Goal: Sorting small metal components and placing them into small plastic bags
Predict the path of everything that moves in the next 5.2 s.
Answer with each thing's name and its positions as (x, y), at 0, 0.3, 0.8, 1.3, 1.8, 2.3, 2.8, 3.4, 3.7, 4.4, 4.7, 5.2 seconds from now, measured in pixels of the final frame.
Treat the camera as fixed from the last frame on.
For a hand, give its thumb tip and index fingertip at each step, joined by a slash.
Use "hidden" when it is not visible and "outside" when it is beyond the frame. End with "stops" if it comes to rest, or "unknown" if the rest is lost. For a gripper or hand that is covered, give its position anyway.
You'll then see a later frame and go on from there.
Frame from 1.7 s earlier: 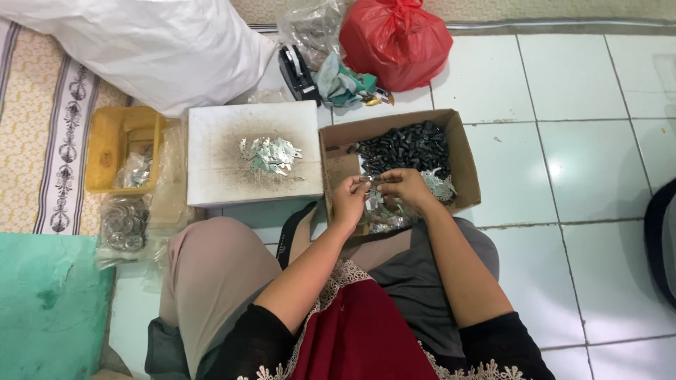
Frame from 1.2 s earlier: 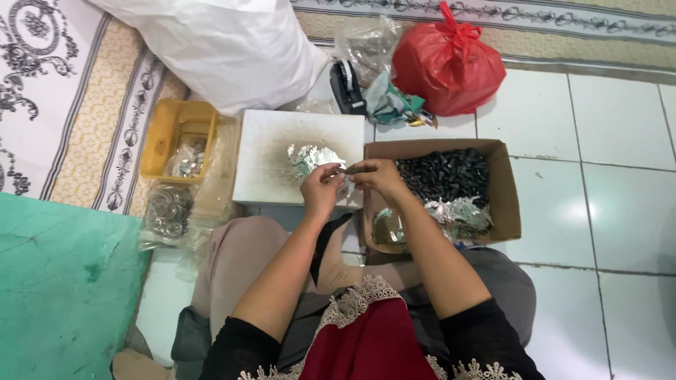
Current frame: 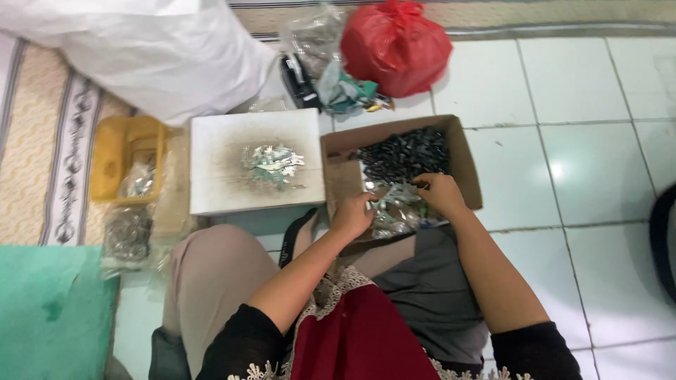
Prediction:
bunch of flat silver metal pieces: hidden hidden hidden hidden hidden (405, 195) (357, 171) (270, 161) hidden hidden hidden hidden
left hand: (374, 213)/(376, 201) (394, 208)/(395, 191) (394, 205)/(393, 193) (397, 205)/(396, 200) (402, 209)/(399, 205) (400, 192)/(403, 189) (350, 178)/(348, 173) (261, 169)/(257, 163) (252, 174)/(244, 165) (389, 211)/(389, 202) (391, 217)/(392, 195) (389, 222)/(387, 217)
right hand: (420, 191)/(415, 181) (419, 202)/(415, 191) (416, 198)/(403, 184) (416, 193)/(411, 194) (413, 201)/(410, 199) (411, 199)/(409, 190) (360, 175)/(369, 157) (274, 160)/(275, 142) (302, 157)/(300, 141) (407, 208)/(403, 202) (406, 206)/(397, 195) (404, 214)/(405, 212)

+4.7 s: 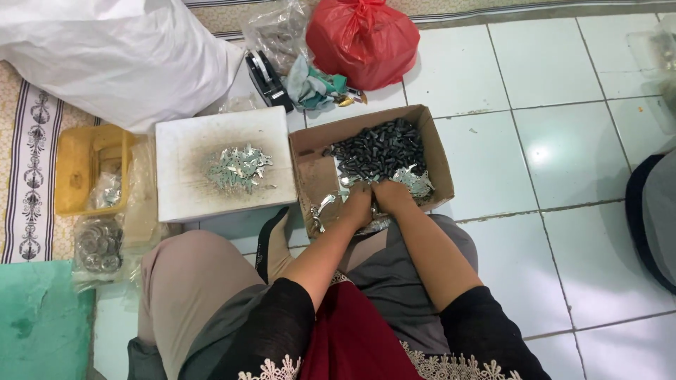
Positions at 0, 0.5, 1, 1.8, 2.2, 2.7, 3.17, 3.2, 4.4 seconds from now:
bunch of flat silver metal pieces: hidden hidden hidden hidden hidden (357, 196) (355, 192) (355, 192) (245, 160)
left hand: (368, 211)/(369, 189) (368, 215)/(366, 211) (365, 204)/(362, 201) (355, 223)/(353, 206) (351, 219)/(348, 218) (353, 205)/(351, 200) (347, 202)/(346, 186) (345, 202)/(345, 186) (154, 210)/(135, 200)
right hand: (382, 199)/(373, 188) (380, 208)/(382, 205) (368, 205)/(370, 199) (381, 215)/(381, 207) (380, 214)/(383, 206) (362, 195)/(366, 190) (360, 191)/(365, 183) (359, 191)/(364, 183) (245, 159)/(240, 146)

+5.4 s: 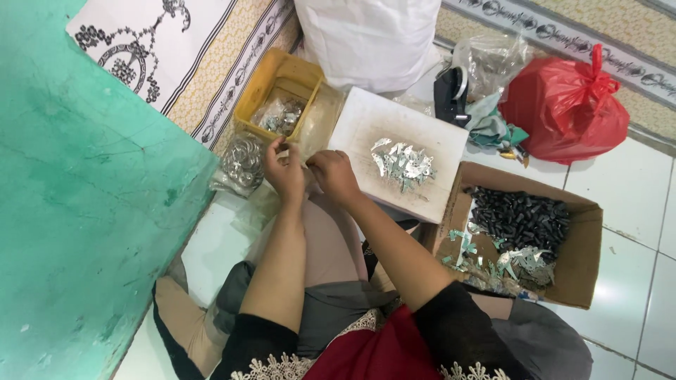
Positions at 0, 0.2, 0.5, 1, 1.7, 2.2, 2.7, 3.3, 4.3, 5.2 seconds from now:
small clear plastic bag: (303, 167) (321, 150) (415, 183) (443, 248) (437, 247) (431, 251) (445, 260) (437, 230) (391, 163) (394, 164)
left hand: (291, 146)/(284, 138) (310, 147)/(303, 127) (392, 208)/(384, 180) (432, 251)/(407, 248) (413, 248)/(406, 256) (413, 231)/(413, 236) (448, 277)/(441, 250) (429, 237)/(434, 246) (371, 160)/(379, 165) (393, 168)/(391, 155)
right hand: (311, 165)/(307, 164) (333, 161)/(326, 152) (450, 169)/(453, 170) (454, 248)/(448, 249) (440, 256)/(447, 254) (433, 271)/(432, 263) (457, 258)/(452, 235) (436, 220)/(447, 196) (431, 169)/(435, 158) (417, 169)/(427, 152)

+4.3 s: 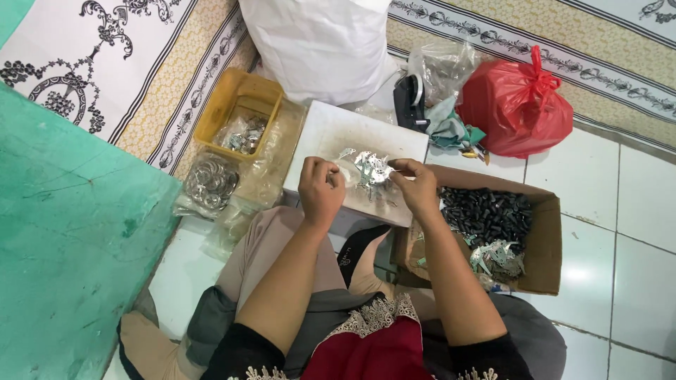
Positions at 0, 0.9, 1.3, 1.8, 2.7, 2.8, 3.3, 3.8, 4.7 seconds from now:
pinch of flat silver metal pieces: hidden (385, 167) (391, 157) (361, 161) (357, 165) (356, 166) (354, 162) (351, 164) hidden
left hand: (326, 173)/(334, 177) (352, 178)/(349, 166) (350, 177)/(350, 165) (349, 175)/(345, 164) (340, 170)/(343, 160) (337, 170)/(343, 160) (345, 172)/(350, 159) (346, 171)/(346, 152) (346, 168)/(343, 148)
right hand: (389, 175)/(391, 164) (377, 176)/(385, 159) (394, 160)/(403, 150) (367, 168)/(372, 156) (371, 170)/(370, 164) (371, 169)/(368, 164) (366, 170)/(361, 165) (364, 169)/(358, 165) (366, 153)/(366, 141)

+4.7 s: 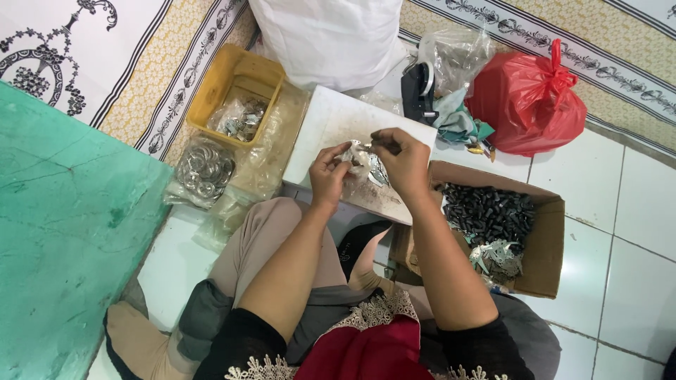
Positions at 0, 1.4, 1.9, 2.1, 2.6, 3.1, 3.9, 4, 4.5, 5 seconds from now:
small clear plastic bag: (354, 163) (338, 158) (332, 153) (333, 153) (354, 158) stops
pinch of flat silver metal pieces: hidden hidden hidden hidden hidden (384, 153) (368, 142) (369, 145) (366, 147) (358, 151)
left hand: (350, 163)/(348, 142) (334, 156)/(334, 137) (318, 150)/(318, 135) (320, 151)/(321, 136) (348, 157)/(345, 137) (352, 158)/(347, 137) (352, 158)/(345, 135) (351, 157)/(344, 135) (352, 161)/(347, 138) (355, 164)/(351, 139)
right hand: (373, 148)/(374, 136) (353, 160)/(355, 148) (363, 137)/(360, 123) (350, 166)/(342, 152) (371, 172)/(364, 158) (371, 162)/(370, 147) (368, 149)/(378, 132) (369, 153)/(376, 135) (371, 154)/(372, 134) (362, 156)/(358, 144)

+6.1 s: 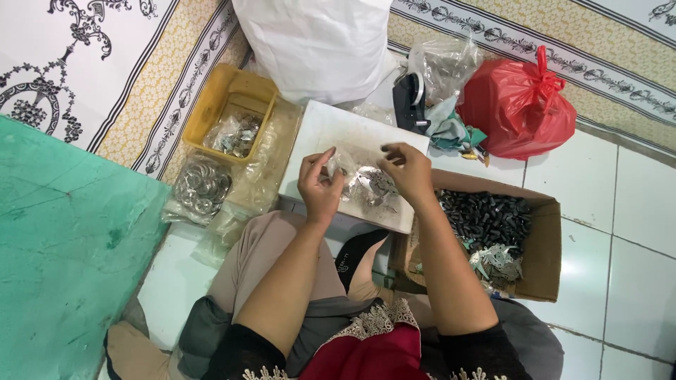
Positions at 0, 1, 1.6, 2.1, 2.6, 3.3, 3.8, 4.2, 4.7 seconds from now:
small clear plastic bag: (343, 171) (358, 178) (357, 174) (349, 176) (348, 176) (339, 174) (327, 174) (340, 179) (337, 177)
pinch of flat silver metal pieces: hidden (380, 170) (380, 153) (364, 159) (358, 165) hidden hidden hidden hidden
left hand: (338, 172)/(331, 149) (357, 178)/(349, 154) (358, 177)/(348, 152) (355, 179)/(350, 155) (355, 179)/(351, 155) (335, 170)/(328, 148) (322, 165)/(313, 142) (328, 173)/(330, 151) (324, 176)/(323, 151)
right hand: (378, 163)/(383, 148) (378, 178)/(379, 167) (380, 151)/(388, 146) (358, 167)/(365, 160) (359, 160)/(368, 156) (373, 158)/(375, 148) (352, 184)/(347, 179) (360, 185)/(363, 170) (362, 183)/(363, 180)

